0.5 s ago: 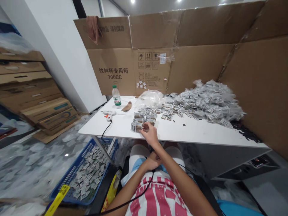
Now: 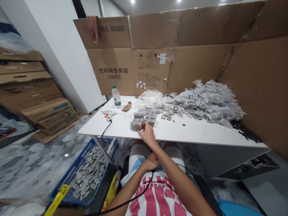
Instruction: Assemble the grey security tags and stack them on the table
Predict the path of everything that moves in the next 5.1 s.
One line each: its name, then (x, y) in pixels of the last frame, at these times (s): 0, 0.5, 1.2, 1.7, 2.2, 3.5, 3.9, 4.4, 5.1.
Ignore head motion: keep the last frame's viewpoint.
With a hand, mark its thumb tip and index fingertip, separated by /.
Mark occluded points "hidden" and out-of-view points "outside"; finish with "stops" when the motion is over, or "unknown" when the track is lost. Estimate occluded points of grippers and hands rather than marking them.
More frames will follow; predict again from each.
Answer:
grey security tag: hidden hidden hidden (169, 123) (175, 122) (169, 124) (172, 125) (173, 124) (174, 127)
left hand: (163, 161)/(162, 159) (164, 161)/(163, 158) (169, 122)/(170, 120) (167, 119)/(164, 122) unknown
right hand: (140, 131)/(142, 127) (145, 134)/(144, 130) (170, 122)/(171, 119) (171, 119)/(172, 120) (180, 119)/(181, 119) (171, 124)/(173, 124) (175, 123)/(175, 122) stops

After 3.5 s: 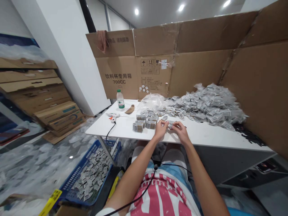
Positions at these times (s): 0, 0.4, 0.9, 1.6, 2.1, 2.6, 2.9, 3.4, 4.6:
grey security tag: (171, 125) (173, 126) (174, 126) (175, 128) (175, 128) (173, 127) (178, 125) (178, 122) (174, 122)
left hand: (169, 121)/(167, 126) (173, 125)/(169, 127) (172, 125)/(169, 127) (176, 128)/(173, 132) (176, 129)/(172, 133) (173, 129)/(171, 130) (170, 129)/(168, 125) (171, 128)/(169, 126) (173, 125)/(170, 129)
right hand: (172, 126)/(174, 126) (176, 125)/(176, 124) (177, 124)/(177, 123) (177, 123)/(177, 124) (177, 123)/(177, 125) (176, 126)/(173, 124) (179, 121)/(179, 122) (180, 123)/(181, 122) (174, 127)/(174, 123)

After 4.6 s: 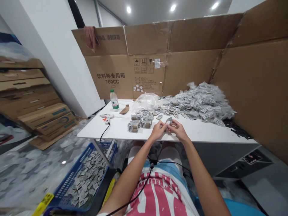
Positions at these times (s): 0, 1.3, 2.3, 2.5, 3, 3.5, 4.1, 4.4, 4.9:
left hand: (167, 124)/(165, 128) (168, 126)/(166, 129) (162, 126)/(162, 126) (162, 128)/(163, 128) (164, 131)/(165, 128) (165, 131)/(166, 129) (162, 130)/(163, 126) (166, 130)/(162, 123) (169, 132)/(164, 125)
right hand: (168, 126)/(169, 122) (169, 124)/(171, 122) (172, 121)/(173, 121) (171, 122)/(172, 122) (170, 122)/(171, 122) (170, 122)/(170, 122) (170, 122)/(171, 123) (169, 123)/(170, 123) (167, 123)/(168, 124)

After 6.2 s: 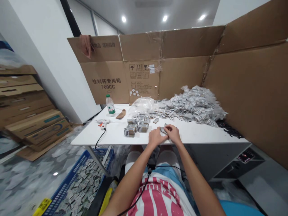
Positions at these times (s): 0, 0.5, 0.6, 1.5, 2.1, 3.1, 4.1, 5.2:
left hand: (167, 135)/(160, 128) (166, 134)/(160, 128) (166, 133)/(160, 128) (165, 134)/(160, 130) (165, 134)/(160, 129) (160, 130)/(159, 130) (157, 128)/(160, 125) (164, 129)/(163, 134)

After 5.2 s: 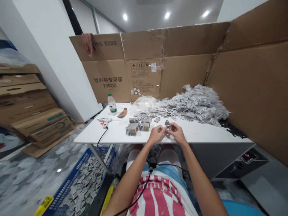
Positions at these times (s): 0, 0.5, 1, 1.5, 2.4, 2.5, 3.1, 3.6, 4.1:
grey security tag: (167, 125) (166, 126) (165, 126) (164, 125) (162, 125) (162, 125) (162, 127) stops
left hand: (166, 128)/(164, 133) (166, 128)/(166, 134) (166, 128)/(166, 136) (165, 127)/(162, 131) (163, 126)/(162, 132) (163, 126)/(161, 132) (165, 127)/(164, 132) (162, 126)/(161, 130) (160, 123)/(160, 130)

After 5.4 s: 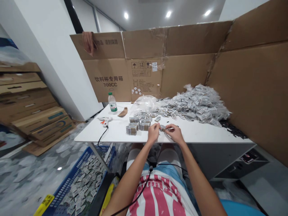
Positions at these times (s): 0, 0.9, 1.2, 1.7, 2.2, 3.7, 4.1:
grey security tag: (162, 127) (163, 127) (161, 126) (158, 125) (157, 124) stops
grey security tag: (158, 119) (158, 119) (158, 119) (158, 118) (166, 121) stops
left hand: (159, 123)/(160, 130) (159, 124)/(160, 130) (160, 124)/(161, 130) (160, 124)/(161, 130) (159, 124)/(160, 129) (165, 127)/(166, 130) (164, 126)/(166, 129)
right hand: (165, 130)/(166, 129) (164, 131)/(166, 126) (160, 129)/(162, 125) (163, 127)/(159, 119) (165, 123)/(164, 123) (168, 124)/(171, 124) (166, 126)/(169, 126)

